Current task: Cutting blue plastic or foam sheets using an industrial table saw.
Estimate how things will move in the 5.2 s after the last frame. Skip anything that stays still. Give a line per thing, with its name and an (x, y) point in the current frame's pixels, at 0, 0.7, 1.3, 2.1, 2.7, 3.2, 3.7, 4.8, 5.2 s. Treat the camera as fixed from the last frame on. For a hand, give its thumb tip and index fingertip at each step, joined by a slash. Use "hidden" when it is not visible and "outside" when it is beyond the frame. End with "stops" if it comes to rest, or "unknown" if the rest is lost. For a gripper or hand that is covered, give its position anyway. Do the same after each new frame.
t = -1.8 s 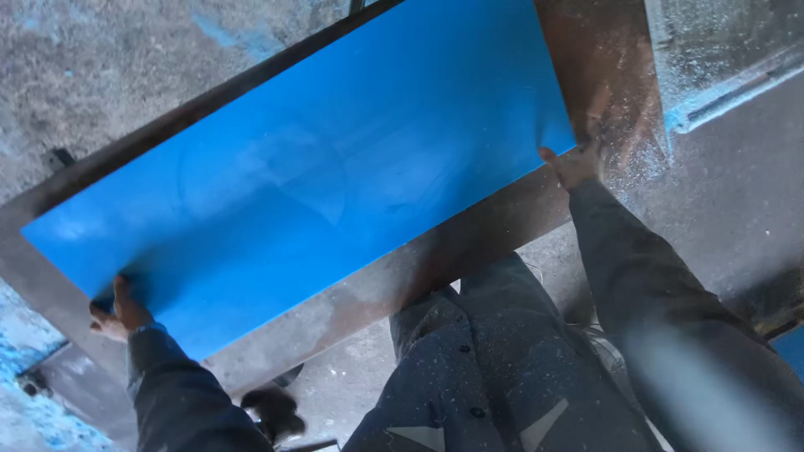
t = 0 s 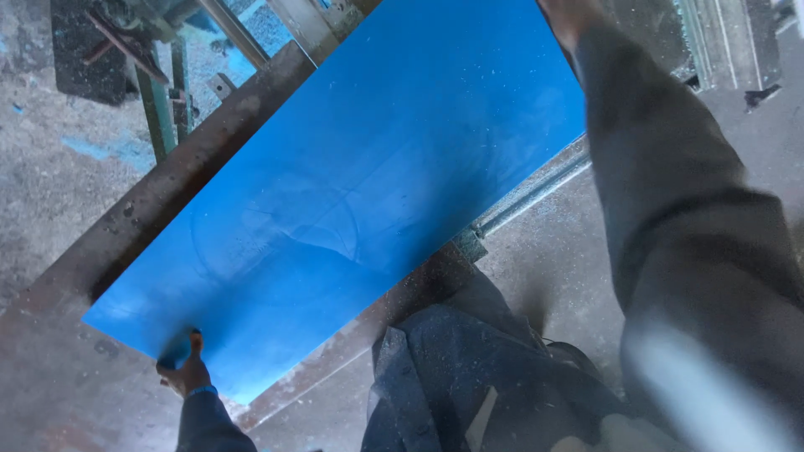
blue plastic sheet: (364, 176) (373, 138) (372, 133) (375, 115) (400, 74) (391, 56) (368, 51) (374, 65) (369, 57)
left hand: (195, 338)/(157, 361) (153, 290)/(157, 286) (148, 261)/(155, 257) (169, 240)/(167, 239) (300, 223)/(232, 212) (348, 230)/(295, 185) (333, 226)/(270, 186) (338, 234)/(273, 195) (342, 230)/(273, 190)

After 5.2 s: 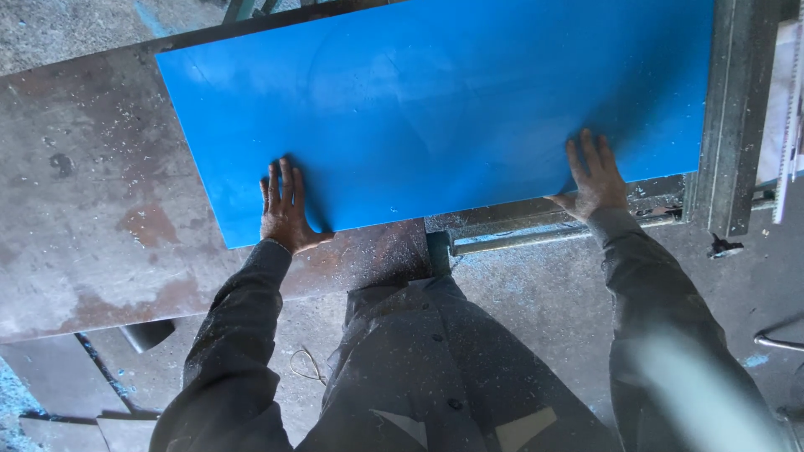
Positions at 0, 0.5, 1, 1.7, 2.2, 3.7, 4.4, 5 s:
blue plastic sheet: (440, 107) (443, 105) (439, 100) (421, 101) (433, 96) (434, 87) (429, 82) (416, 81)
left hand: (334, 236)/(294, 169) (336, 231)/(293, 165) (332, 230)/(289, 160) (325, 225)/(281, 156) (326, 221)/(281, 153) (320, 207)/(271, 132) (315, 200)/(266, 122) (300, 197)/(248, 116)
right hand: (544, 201)/(570, 141) (547, 196)/(574, 137) (544, 192)/(572, 132) (540, 188)/(566, 130) (545, 184)/(570, 123) (551, 167)/(579, 102) (552, 157)/(579, 92) (545, 148)/(573, 80)

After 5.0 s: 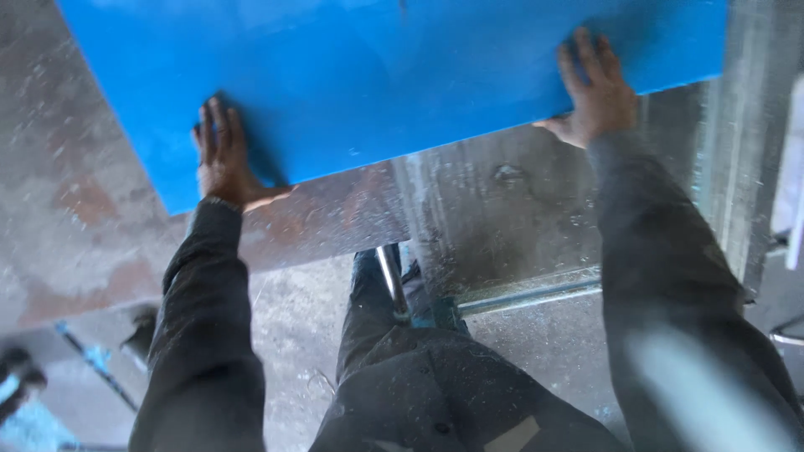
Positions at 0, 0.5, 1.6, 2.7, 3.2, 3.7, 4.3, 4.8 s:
blue plastic sheet: (396, 63) (340, 72) (401, 59) (226, 25) outside outside (536, 92) (455, 120)
left hand: (288, 190)/(227, 111) (255, 213)/(181, 141) (272, 153)/(203, 65) (265, 148)/(190, 64) (359, 70)/outside outside (423, 1)/outside (317, 129)/(302, 137)
right hand: (536, 125)/(561, 49) (492, 118)/(502, 42) (541, 86)/(571, 5) outside (597, 218)/(627, 193) (513, 221)/(519, 213) (462, 197)/(466, 194) (475, 231)/(473, 226)

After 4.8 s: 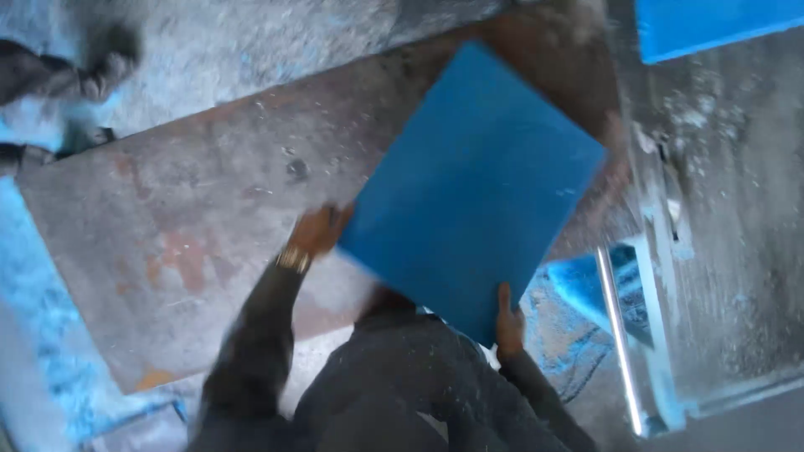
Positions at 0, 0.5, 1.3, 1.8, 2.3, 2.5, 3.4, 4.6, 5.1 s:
blue plastic sheet: (471, 188) (345, 237) (535, 415) (667, 355) (780, 290) (739, 249) (733, 224) (746, 224) (745, 223)
left hand: (351, 206)/(336, 215) (256, 194)/(252, 218) (469, 352)/(456, 369) (601, 287)/(576, 290) (687, 297)/(695, 293) (680, 309)/(642, 296) (643, 282)/(635, 270) (656, 299)/(624, 277) (658, 295)/(627, 273)
right hand: (503, 286)/(498, 284) (387, 331)/(392, 325) outside outside (760, 377)/(718, 361) (725, 342)/(677, 342) (725, 303)/(694, 306) (737, 316)/(742, 262) (733, 313)/(737, 257)

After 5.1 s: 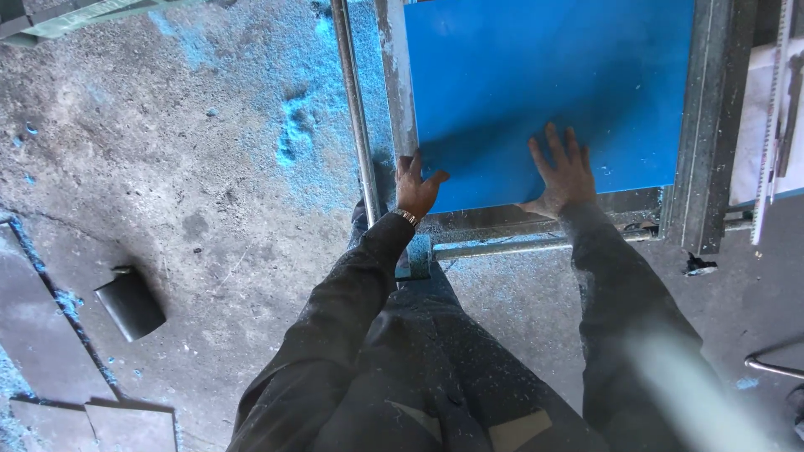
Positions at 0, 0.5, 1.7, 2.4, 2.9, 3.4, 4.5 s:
blue plastic sheet: (549, 95) (547, 88) (544, 63) (544, 49) (541, 34) (542, 24) (535, 11)
left hand: (447, 176)/(424, 148) (446, 174)/(415, 141) (502, 163)/(511, 129) (505, 145)/(514, 104) (439, 229)/(437, 209) (326, 231)/(321, 234) (406, 221)/(401, 169)
right hand: (518, 209)/(532, 139) (523, 202)/(530, 130) (522, 180)/(527, 105) (523, 163)/(527, 87) (518, 147)/(524, 71) (518, 130)/(526, 52) (512, 96)/(519, 12)

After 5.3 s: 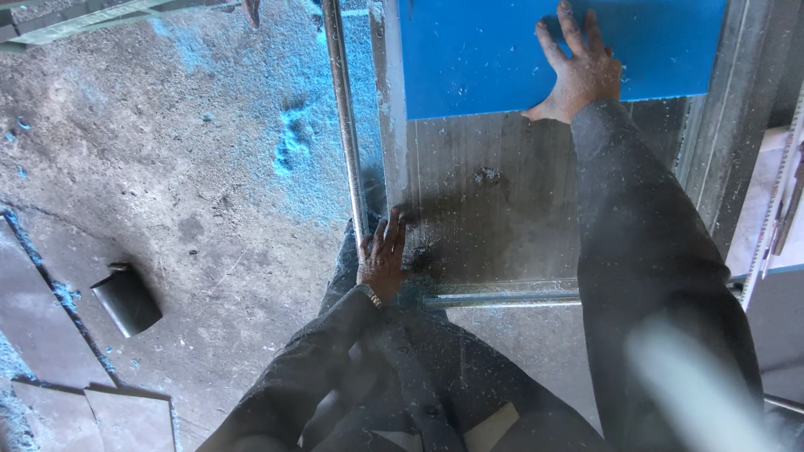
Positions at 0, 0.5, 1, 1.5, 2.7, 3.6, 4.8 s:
blue plastic sheet: (557, 50) (552, 40) (549, 18) (550, 4) outside outside outside
left hand: (414, 272)/(405, 219) (522, 232)/(543, 176) (529, 194)/(558, 157) (531, 191)/(555, 158) (537, 182)/(555, 145) (344, 243)/(343, 221) outside
right hand: (526, 114)/(540, 24) (524, 88)/(542, 2) (521, 65)/outside (520, 44)/outside outside (372, 294)/(378, 285) outside

